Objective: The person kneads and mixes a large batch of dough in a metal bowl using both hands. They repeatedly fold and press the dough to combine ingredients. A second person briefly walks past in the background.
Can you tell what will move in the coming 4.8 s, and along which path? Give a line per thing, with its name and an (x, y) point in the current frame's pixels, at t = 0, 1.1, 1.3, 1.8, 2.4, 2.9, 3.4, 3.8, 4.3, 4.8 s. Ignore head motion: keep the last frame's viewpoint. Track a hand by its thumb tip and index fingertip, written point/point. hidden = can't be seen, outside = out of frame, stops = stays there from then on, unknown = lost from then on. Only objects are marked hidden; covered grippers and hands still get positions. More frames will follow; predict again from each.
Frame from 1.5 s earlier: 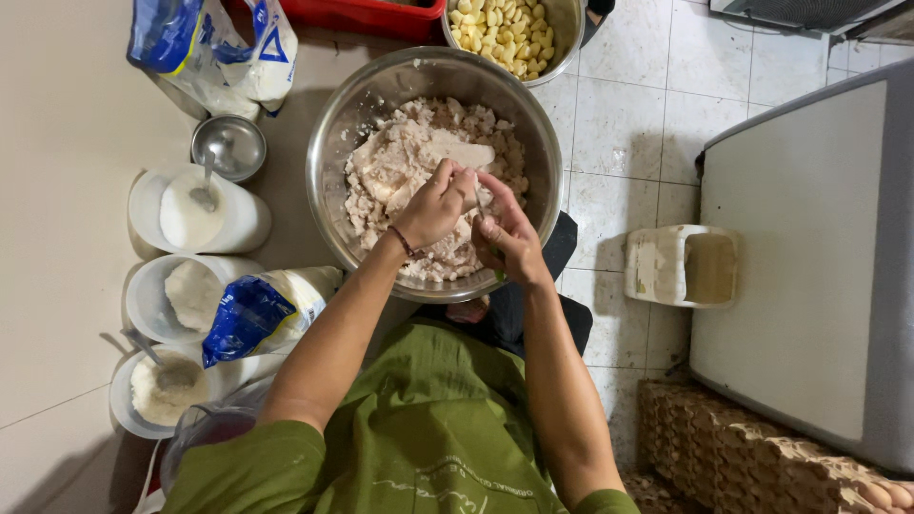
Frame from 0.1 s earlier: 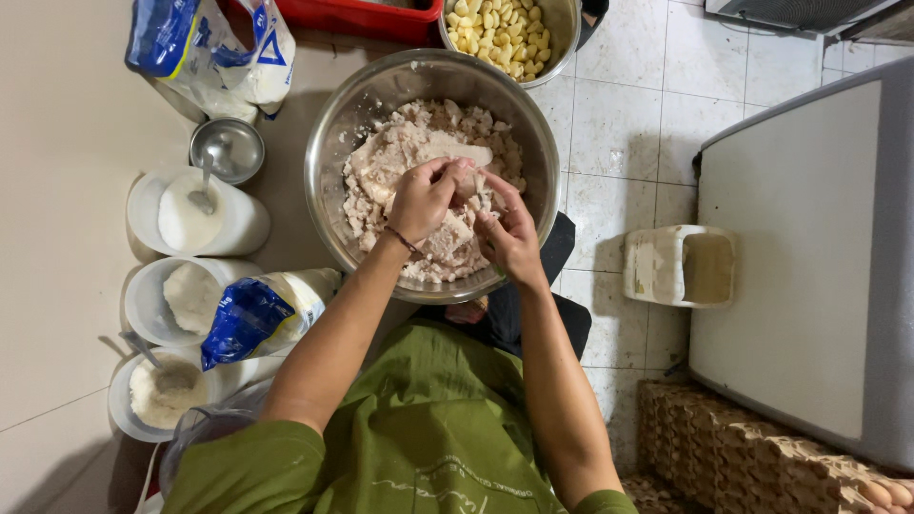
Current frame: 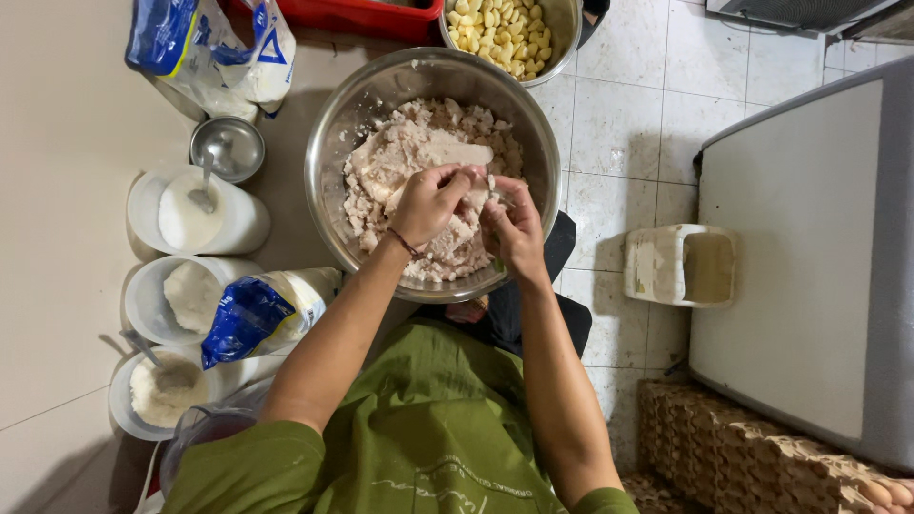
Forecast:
small green-handled knife: (493, 223) (498, 226) (488, 224) (495, 221) (494, 224) (493, 223) (486, 226) (492, 226) (490, 241) (482, 218)
small pale pink dough chunk: (468, 183) (458, 169) (470, 176) (475, 184) (475, 188) (476, 186) (476, 186) (474, 190) (457, 187) (448, 186)
left hand: (472, 168)/(477, 188) (467, 167)/(453, 152) (470, 174)/(472, 164) (478, 179)/(479, 178) (480, 184)/(482, 180) (479, 180)/(485, 178) (473, 178)/(481, 190) (497, 199)/(496, 186) (473, 178)/(470, 191) (451, 165)/(451, 193)
right hand: (492, 203)/(493, 174) (496, 203)/(510, 164) (482, 210)/(498, 159) (494, 198)/(495, 173) (496, 201)/(493, 176) (493, 201)/(494, 180) (483, 206)/(489, 170) (492, 202)/(493, 182) (474, 209)/(478, 181) (468, 219)/(477, 184)

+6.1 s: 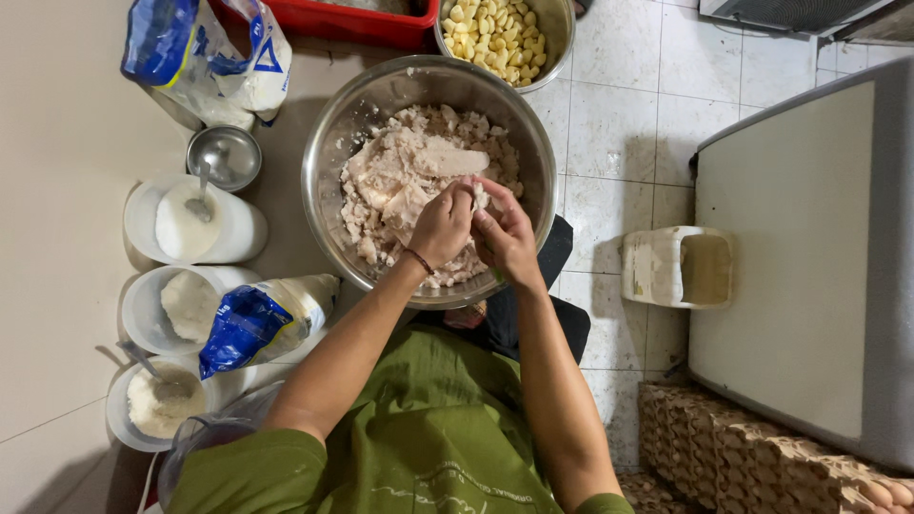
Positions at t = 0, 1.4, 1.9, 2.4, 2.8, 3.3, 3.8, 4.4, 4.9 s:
small green-handled knife: (484, 230) (485, 229) (485, 230) (486, 227) (470, 219) (483, 214) (472, 216) (493, 207) (500, 207)
left hand: (472, 182)/(479, 205) (469, 173)/(493, 190) (474, 176)/(493, 200) (474, 182)/(491, 219) (450, 150)/(470, 166) (490, 186)/(463, 169) (465, 176)/(459, 180) (472, 169)/(462, 160) (449, 145)/(448, 143)
right hand: (478, 212)/(478, 178) (479, 218)/(480, 180) (481, 219)/(481, 187) (484, 215)/(484, 189) (456, 221)/(473, 171) (470, 219)/(506, 153) (467, 235)/(469, 188) (489, 225)/(505, 192) (489, 225)/(506, 191)

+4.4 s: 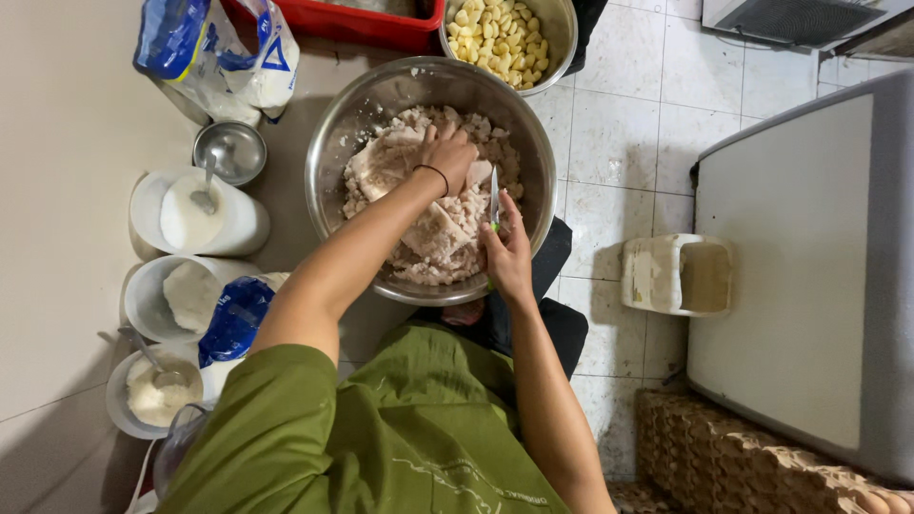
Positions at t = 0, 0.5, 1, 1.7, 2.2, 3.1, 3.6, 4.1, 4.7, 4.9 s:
small green-handled knife: (494, 208) (501, 208) (501, 208) (497, 203) (489, 208) (488, 223) (490, 226) (494, 225) (475, 217) (485, 217)
long pale pink dough slab: (463, 168) (460, 172) (464, 177) (473, 172) (471, 178) (474, 190) (476, 188) (463, 192) (463, 187) (469, 186)
left hand: (475, 172)/(465, 162) (452, 147)/(451, 145) (461, 188)/(464, 172) (486, 192)/(481, 180) (470, 171)/(481, 178) (472, 185)/(471, 211) (474, 176)/(475, 205) (486, 199)/(453, 189) (455, 172)/(463, 184) (468, 179)/(477, 196)
right hand: (490, 226)/(506, 194) (489, 225)/(507, 193) (492, 226)/(509, 193) (496, 213)/(503, 192) (488, 209)/(500, 166) (484, 210)/(487, 178) (486, 211)/(490, 176) (493, 204)/(497, 179) (471, 216)/(482, 170) (480, 209)/(486, 172)

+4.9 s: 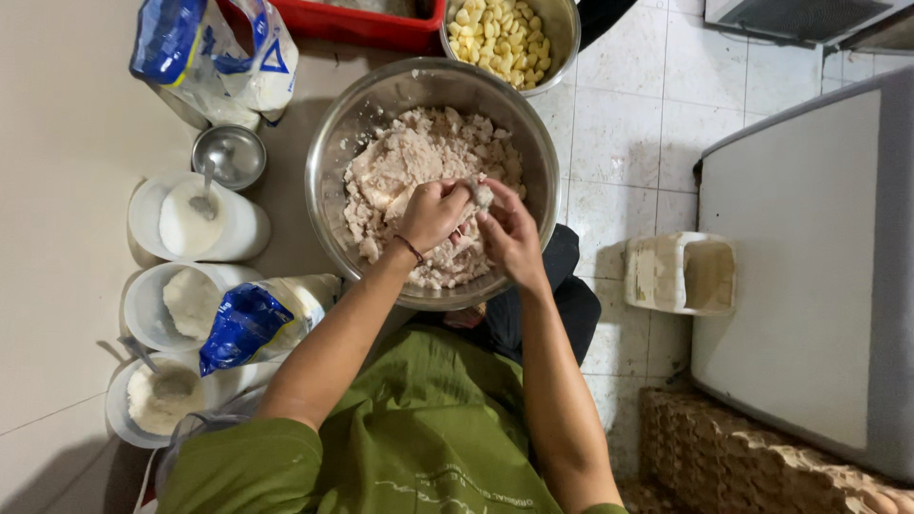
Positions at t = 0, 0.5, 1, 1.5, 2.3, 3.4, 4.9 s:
left hand: (468, 186)/(478, 202) (469, 187)/(476, 208) (464, 180)/(471, 209) (479, 191)/(461, 187) (454, 182)/(462, 203) (468, 178)/(469, 206) (472, 184)/(469, 199)
right hand: (481, 216)/(487, 178) (481, 213)/(484, 180) (479, 221)/(487, 182) (482, 209)/(492, 194) (473, 222)/(483, 182) (473, 225)/(477, 185) (486, 217)/(511, 172)

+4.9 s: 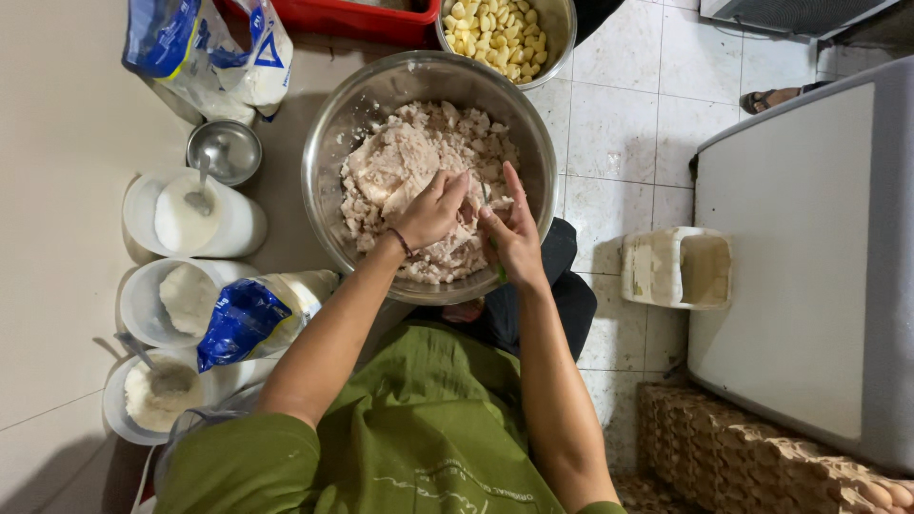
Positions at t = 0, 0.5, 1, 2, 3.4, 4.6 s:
small green-handled knife: (488, 220) (486, 218) (480, 218) (476, 220) (495, 202) (503, 208)
left hand: (471, 178)/(468, 193) (470, 189)/(471, 206) (467, 184)/(473, 202) (469, 170)/(474, 188) (480, 198)/(475, 194) (474, 178)/(472, 176)
right hand: (485, 210)/(510, 166) (482, 211)/(487, 179) (477, 209)/(480, 175) (471, 222)/(479, 173) (481, 200)/(488, 177) (495, 203)/(502, 170)

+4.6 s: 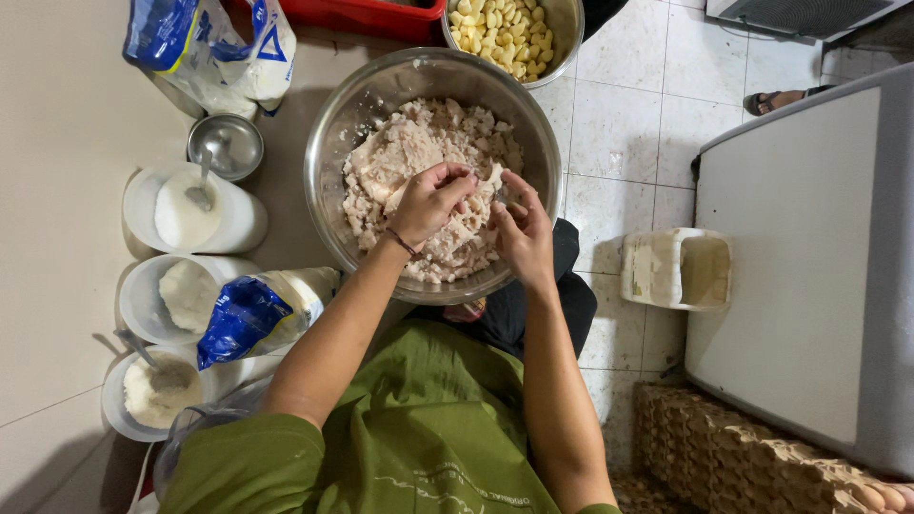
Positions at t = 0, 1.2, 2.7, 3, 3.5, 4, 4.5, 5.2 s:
small green-handled knife: (507, 208) (496, 212) (494, 215) (494, 215) (494, 210) (480, 216) stops
left hand: (478, 178)/(475, 176) (477, 174)/(476, 174) (469, 175)/(470, 175) (470, 174)/(471, 175) (467, 201)/(445, 173) (451, 167)/(457, 187) (462, 172)/(464, 181) (475, 174)/(475, 188)
right hand: (498, 204)/(506, 170) (492, 214)/(494, 188) (489, 217)/(490, 190) (489, 217)/(490, 190) (485, 211)/(491, 202) (476, 218)/(482, 178) (479, 210)/(484, 178) (485, 205)/(489, 176)

